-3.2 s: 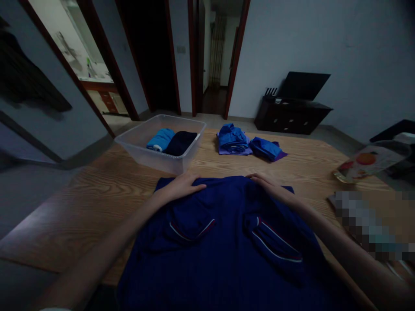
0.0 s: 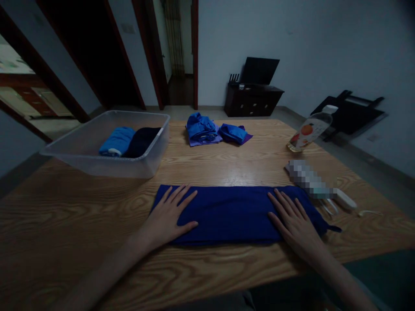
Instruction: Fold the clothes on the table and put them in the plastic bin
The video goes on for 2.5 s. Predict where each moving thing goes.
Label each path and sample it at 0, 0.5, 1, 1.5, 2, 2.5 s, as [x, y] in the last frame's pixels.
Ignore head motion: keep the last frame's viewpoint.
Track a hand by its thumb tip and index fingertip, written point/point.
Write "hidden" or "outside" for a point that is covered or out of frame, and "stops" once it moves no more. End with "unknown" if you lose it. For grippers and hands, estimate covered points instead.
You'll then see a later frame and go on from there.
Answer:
navy polo shirt with striped cuffs: [235, 214] [225, 216] [211, 219] [187, 202] [191, 213] [192, 220]
left hand: [196, 223]/[198, 192] [181, 231]/[183, 201] [159, 194]/[174, 196] [167, 195]/[168, 186] [167, 193]/[168, 187] [160, 210]/[148, 187]

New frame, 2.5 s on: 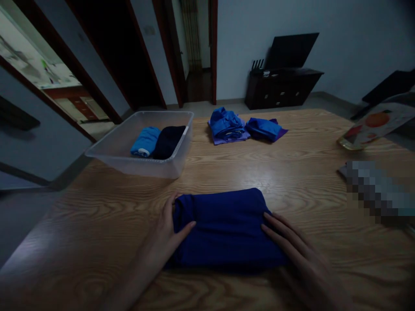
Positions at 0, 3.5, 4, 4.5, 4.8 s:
navy polo shirt with striped cuffs: [224, 230] hidden [138, 153] stops
blue marathon T-shirt: [263, 129] [263, 129] [262, 127] [264, 128] [255, 125]

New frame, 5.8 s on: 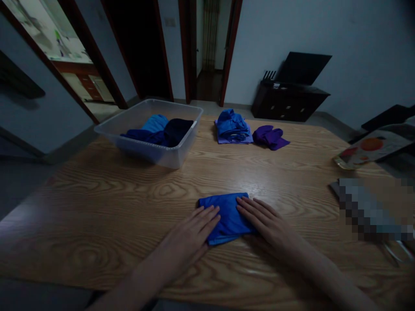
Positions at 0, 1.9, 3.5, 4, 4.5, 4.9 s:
blue marathon T-shirt: [226, 217] [262, 186] [250, 186] [317, 185] [251, 241] [238, 221]
left hand: [210, 243]/[221, 219] [217, 159]/[216, 168] [191, 175]/[196, 171] [155, 106]/[174, 105] [195, 171]/[204, 167] [212, 179]/[207, 170]
right hand: [248, 231]/[238, 208] [320, 169]/[316, 166] unknown

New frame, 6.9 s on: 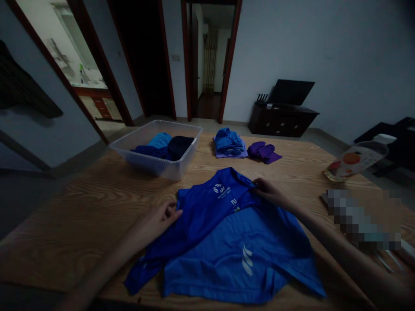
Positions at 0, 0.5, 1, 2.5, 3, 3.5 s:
blue marathon T-shirt: [230, 238] [238, 237] [235, 243] [261, 165] [259, 193] [257, 210]
left hand: [184, 212]/[180, 204] [184, 187]/[181, 189] [194, 197]/[194, 197] outside unknown
right hand: [252, 189]/[253, 187] [332, 179]/[326, 175] [281, 203]/[284, 203] outside unknown

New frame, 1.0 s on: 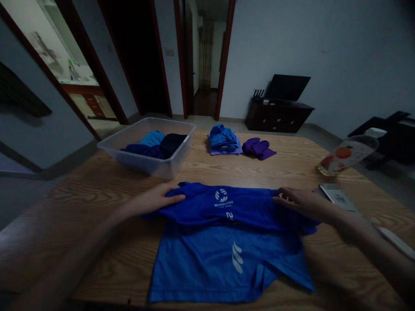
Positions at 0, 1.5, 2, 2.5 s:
blue marathon T-shirt: [228, 240] [249, 161] [250, 190] [250, 207]
right hand: [274, 199]/[278, 199] outside unknown

